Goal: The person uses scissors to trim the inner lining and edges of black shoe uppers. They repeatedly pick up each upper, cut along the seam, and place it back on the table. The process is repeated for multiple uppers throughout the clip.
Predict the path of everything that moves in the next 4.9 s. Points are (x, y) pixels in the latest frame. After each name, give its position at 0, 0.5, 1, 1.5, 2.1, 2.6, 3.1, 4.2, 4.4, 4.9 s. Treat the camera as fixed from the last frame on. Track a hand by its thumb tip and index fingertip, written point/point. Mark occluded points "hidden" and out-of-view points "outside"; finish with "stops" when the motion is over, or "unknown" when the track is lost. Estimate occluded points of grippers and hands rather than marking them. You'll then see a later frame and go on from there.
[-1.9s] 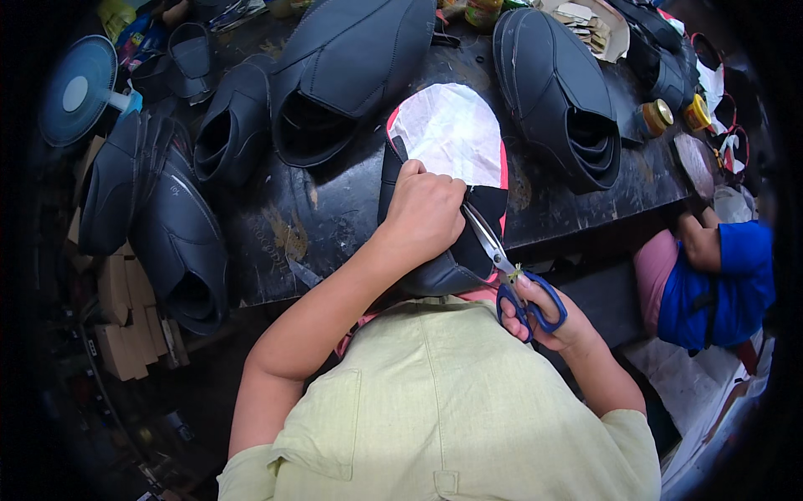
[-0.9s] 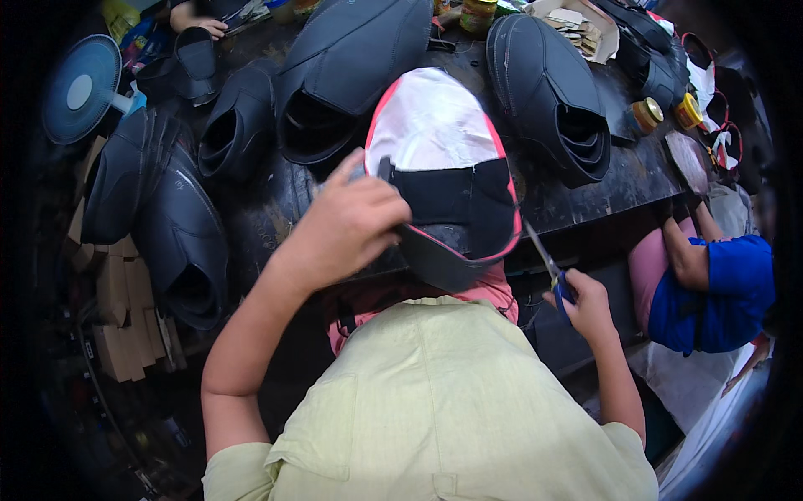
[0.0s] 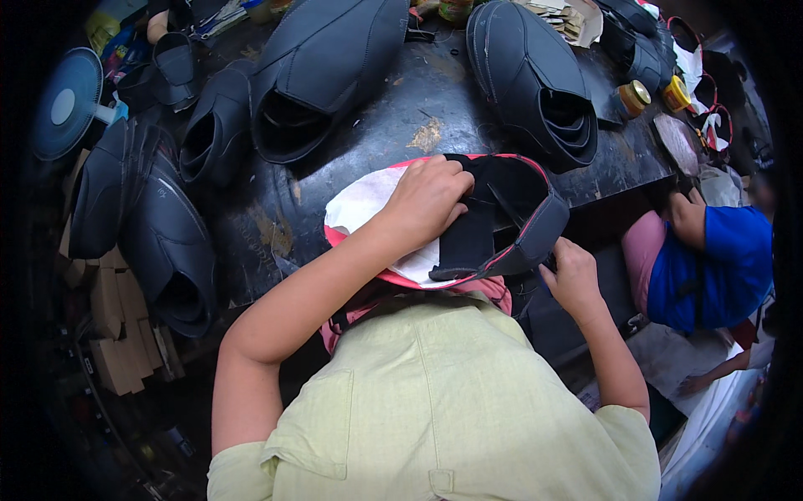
black shoe upper with white lining and pink edge: (452, 223) (430, 212) (424, 218) (423, 222) (423, 222) (419, 212) (429, 195) (450, 175) (449, 174) (439, 176)
blue-handled scissors: (542, 261) (535, 246) (538, 237) (481, 218) (477, 210) (477, 190) (524, 258) (496, 290) (501, 291) (504, 289)
small black strip of lining: hidden hidden hidden hidden (437, 195) (376, 202) hidden hidden hidden hidden
left hand: (460, 209)/(465, 194) (442, 200)/(446, 185) (445, 210)/(447, 203) (445, 198)/(441, 190) (445, 200)/(443, 191) (356, 198)/(358, 191) (397, 256)/(412, 240) (413, 203)/(427, 196) (420, 200)/(430, 191) (422, 202)/(434, 188)
right hand: (540, 268)/(548, 246) (534, 256)/(546, 236) (539, 243)/(547, 221) (526, 244)/(526, 212) (524, 231)/(526, 215) (526, 239)/(528, 219) (524, 256)/(529, 235) (488, 306)/(487, 308) (483, 307)/(485, 310) (502, 296)/(491, 307)

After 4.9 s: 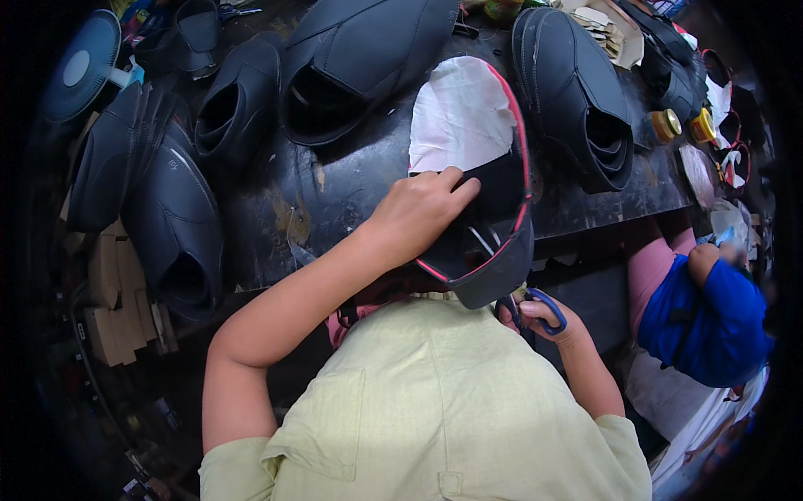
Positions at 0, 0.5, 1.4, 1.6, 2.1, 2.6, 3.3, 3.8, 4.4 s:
blue-handled scissors: (521, 301) (533, 291) (508, 243) (507, 245) (504, 242) (518, 250) (593, 281) (549, 278) (531, 260)
left hand: (451, 203)/(465, 190) (454, 218)/(462, 211) (454, 219)/(461, 207) (454, 217)/(462, 206) (457, 222)/(462, 215) (442, 193)/(443, 179) (467, 217)/(471, 204) (465, 214)/(477, 207) (480, 205)/(478, 194)
right hand: (519, 307)/(505, 316) (529, 278)/(505, 296) (546, 286)/(531, 311) (544, 288)/(523, 309) (520, 280)/(510, 283) (529, 271)/(526, 287) (599, 294)/(582, 308) (555, 312)/(574, 302) (537, 286)/(559, 275)

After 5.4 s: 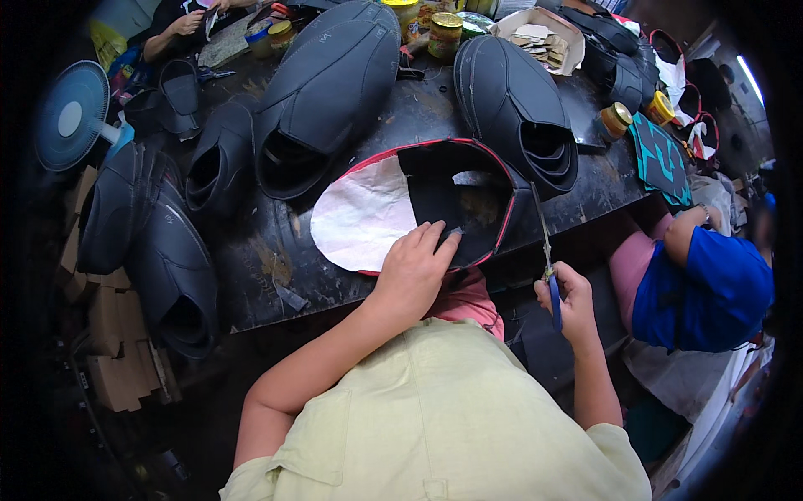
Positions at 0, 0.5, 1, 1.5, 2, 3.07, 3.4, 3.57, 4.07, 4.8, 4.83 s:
black shoe upper with white lining and pink edge: (417, 204) (423, 162) (399, 162) (428, 254) (442, 277) (436, 274) (447, 285) (446, 286) (424, 236) (436, 249) (439, 251)
blue-handled scissors: (550, 267) (531, 274) (499, 251) (504, 301) (517, 323) (534, 318) (489, 273) (494, 278) (516, 269) (519, 290) (524, 295)
left hand: (442, 268)/(457, 231) (413, 212)/(409, 186) (317, 171)/(331, 135) (376, 209)/(391, 185) (432, 317)/(409, 201) (419, 256)/(388, 206) (444, 265)/(416, 217) (444, 264)/(415, 217) (411, 208)/(382, 182) (424, 234)/(395, 187) (427, 240)/(400, 192)
right hand: (531, 283)/(549, 291) (516, 293)/(533, 298) (487, 268)/(502, 271) (479, 319)/(468, 299) (503, 351)/(491, 320) (512, 343)/(498, 321) (501, 317)/(481, 290) (511, 319)/(492, 292) (505, 291)/(510, 295) (499, 313)/(480, 283) (499, 315)/(482, 283)

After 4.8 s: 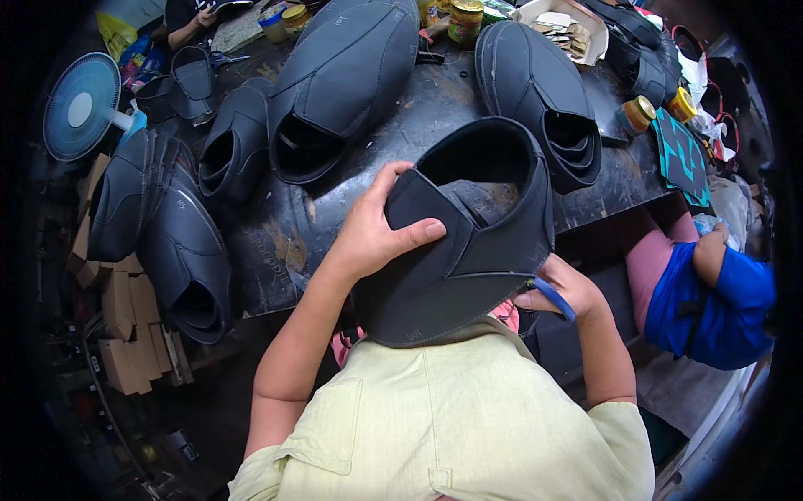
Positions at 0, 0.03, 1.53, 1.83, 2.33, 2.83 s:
black shoe upper with white lining and pink edge: (454, 238) (457, 240) (419, 202) (420, 200) (420, 200) (427, 190)
blue-handled scissors: (537, 284) (542, 289) (506, 198) (505, 207) stops
left hand: (442, 223)/(414, 173) (446, 229)/(418, 179) (377, 189)/(348, 155) (368, 198)/(352, 160) (358, 201)/(351, 162) (373, 211)/(371, 165)
right hand: (516, 307)/(498, 274) (515, 308)/(500, 275) (517, 213)/(528, 199) (510, 159)/(477, 132) (490, 122)/(464, 115) (504, 115)/(481, 103)

